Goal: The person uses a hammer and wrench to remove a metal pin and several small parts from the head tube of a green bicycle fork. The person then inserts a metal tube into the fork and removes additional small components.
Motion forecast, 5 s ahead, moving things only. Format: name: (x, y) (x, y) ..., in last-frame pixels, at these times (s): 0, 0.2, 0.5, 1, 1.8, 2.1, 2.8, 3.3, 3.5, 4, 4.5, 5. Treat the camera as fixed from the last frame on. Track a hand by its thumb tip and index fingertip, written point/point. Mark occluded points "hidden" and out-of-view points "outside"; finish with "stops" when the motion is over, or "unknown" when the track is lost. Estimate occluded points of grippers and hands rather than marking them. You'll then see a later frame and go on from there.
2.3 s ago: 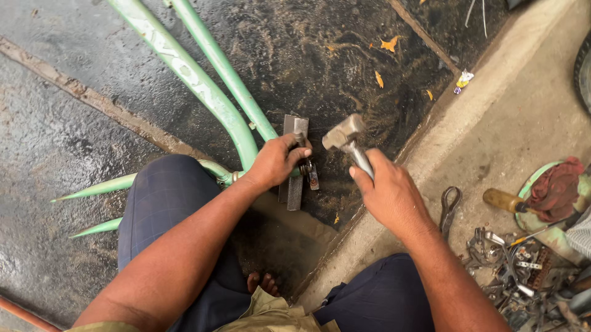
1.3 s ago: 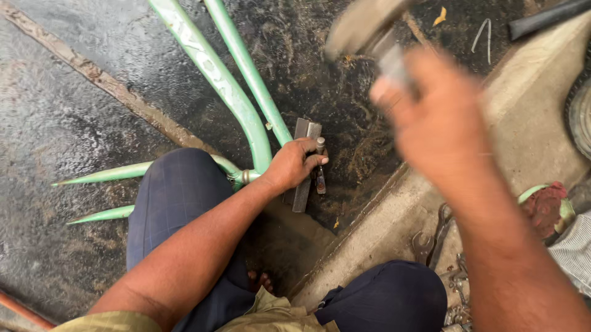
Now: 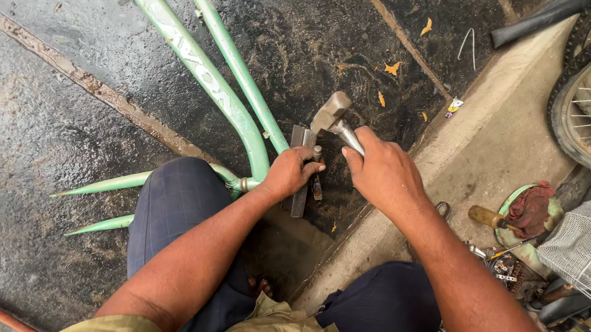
steel hammer: (344, 129) (337, 141) (423, 28) (362, 150) (341, 141) (362, 103) (342, 142) (348, 131) (456, 15) (386, 157) (447, 273) (456, 287)
short metal punch: (318, 154) (317, 157) (317, 154) (312, 149) (320, 156) (317, 147) (318, 154) (320, 149) (321, 148) (308, 143) (321, 175) (399, 221)
left hand: (323, 167)/(316, 162) (323, 167)/(315, 162) (322, 168)/(316, 163) (319, 160)/(313, 154) (325, 169)/(319, 161) (324, 160)/(317, 155) (324, 164)/(318, 157) (323, 162)/(317, 155) (324, 163)/(317, 156) (316, 148)/(308, 142) (330, 190)/(320, 179) (409, 233)/(400, 222)
right hand: (350, 153)/(362, 148) (348, 161)/(360, 157) (399, 69)/(417, 62) (370, 169)/(380, 168) (353, 161)/(363, 155) (370, 132)/(383, 126) (356, 164)/(365, 160) (358, 149)/(369, 146) (413, 63)/(425, 54) (389, 176)/(400, 171) (441, 278)/(443, 284) outside

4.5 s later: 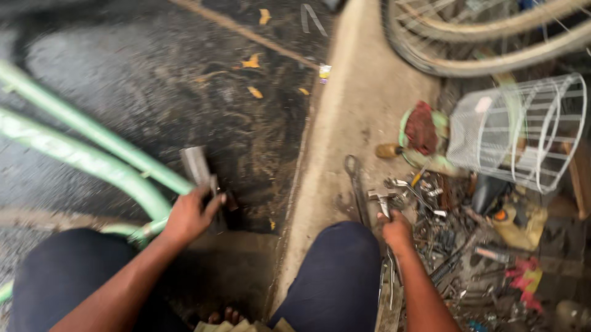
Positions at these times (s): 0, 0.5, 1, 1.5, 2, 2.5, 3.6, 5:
steel hammer: (384, 206) (396, 212) (396, 212) (396, 212) (396, 212) (396, 212) (396, 212) hidden
short metal punch: (214, 187) (317, 187) (347, 184) (347, 184) (347, 184) (347, 184) (347, 184) hidden
silver locking-plier wrench: hidden (389, 272) (390, 278) (399, 218) (260, 233) (251, 217) (255, 211) (268, 200)
left hand: (223, 197)/(213, 192) (326, 191)/(316, 187) (294, 218)/(289, 210) (274, 257)/(268, 229) (262, 220)/(263, 216) (248, 201)/(254, 204) (54, 255)/(20, 247) (46, 265)/(15, 270)
right hand: (379, 213)/(385, 216) (396, 267)/(403, 269) (384, 273)/(395, 270) (380, 239)/(391, 241) (266, 273)/(264, 265) (264, 244)/(257, 228) (257, 228)/(269, 224) (266, 214)/(276, 208)

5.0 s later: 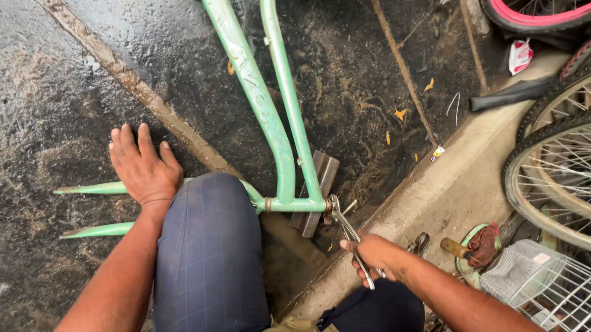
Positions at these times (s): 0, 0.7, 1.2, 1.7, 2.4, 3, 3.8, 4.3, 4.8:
silver locking-plier wrench: (350, 236) (351, 228) (350, 228) (351, 237) (341, 244) (353, 237) (359, 238) (353, 245) (337, 238)
round metal lock nut: (332, 205) (332, 198) (334, 198) (338, 205) (341, 217) (340, 208) (341, 204) (339, 205) (341, 213)
left hand: (165, 145)/(143, 130) (168, 155)/(145, 134) (169, 158)/(147, 137) (171, 161)/(151, 142) (171, 162)/(152, 146) (172, 157)/(154, 139) (173, 157)/(155, 143) stops
right hand: (343, 247)/(347, 246) (349, 235)/(355, 248) (347, 247)/(357, 255) (351, 259)/(356, 267) (332, 264)/(333, 258) (355, 259)/(357, 256) (363, 258)/(361, 254) (355, 263)/(353, 260) (325, 252)/(331, 240)

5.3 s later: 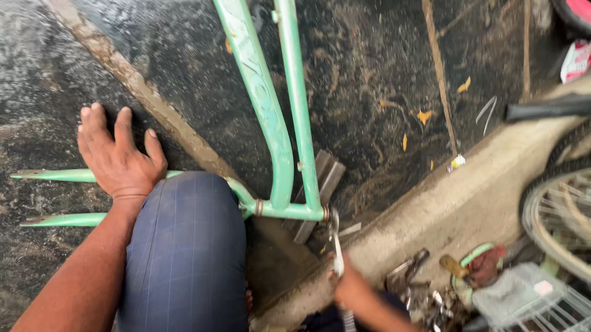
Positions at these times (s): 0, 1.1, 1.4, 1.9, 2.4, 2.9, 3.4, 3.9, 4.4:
silver locking-plier wrench: (337, 251) (326, 244) (344, 252) (328, 259) (313, 233) (418, 291) (447, 307) (423, 316) (423, 316)
green bicycle fork: (83, 175) (83, 175) (83, 175) (83, 175) (83, 175) (83, 175) (83, 175) (149, 150) (142, 145)
round metal lock nut: (332, 215) (330, 218) (336, 215) (330, 224) (326, 224) (344, 215) (344, 215) (339, 200) (336, 199)
left hand: (149, 143)/(129, 121) (150, 137)/(129, 119) (151, 135)/(129, 115) (151, 134)/(129, 112) (142, 133)/(124, 112) (113, 115)/(80, 98) (256, 186)/(246, 154) (239, 187)/(221, 158) (242, 179)/(221, 157)
right hand: (331, 273)/(331, 253) (318, 262)/(322, 249) (340, 262)/(337, 259) (324, 275)/(321, 257) (303, 244)/(312, 234) (413, 305)/(414, 300) (447, 312)/(462, 306) (332, 202)/(337, 188) (330, 201)/(342, 185)

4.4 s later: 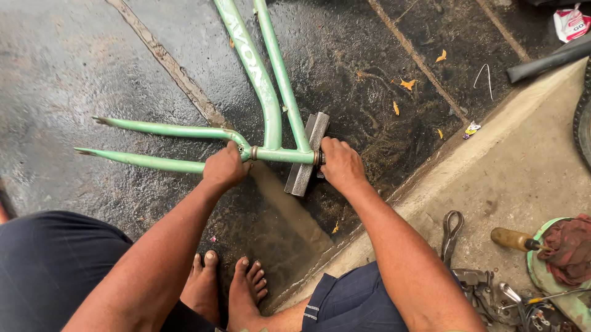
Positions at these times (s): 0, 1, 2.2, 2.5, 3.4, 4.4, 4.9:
right hand: (324, 168)/(327, 149) (329, 157)/(325, 151) (327, 151)/(325, 158) (333, 149)/(330, 150) (328, 150)/(323, 158) (330, 148)/(324, 149) (323, 151)/(327, 143)

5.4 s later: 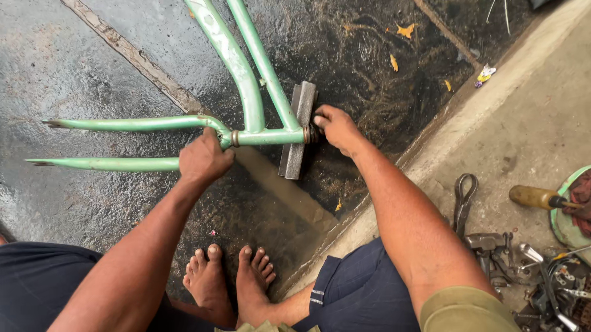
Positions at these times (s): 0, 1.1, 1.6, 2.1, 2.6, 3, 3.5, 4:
green bicycle frame: (231, 53) (231, 53) (231, 53) (234, 55) (244, 57) (240, 56) stops
green bicycle fork: (152, 143) (152, 143) (155, 145) (153, 142) (166, 148) stops
metal bracket with ring: (316, 132) (358, 123) (358, 123) (358, 123) hidden hidden hidden hidden
threaded headset bearing ring: (307, 136) (307, 136) (307, 136) (309, 132) (323, 130) stops
left hand: (230, 151)/(213, 142) (230, 152)/(210, 138) (236, 152)/(213, 141) (236, 148)/(217, 139) (247, 150)/(226, 141) stops
right hand: (313, 119)/(311, 118) (377, 109)/(376, 106) (340, 113)/(347, 108) (308, 145)/(311, 125) (325, 128)/(327, 120) (318, 129)/(315, 125) (318, 127)/(318, 122) (322, 119)/(318, 129)

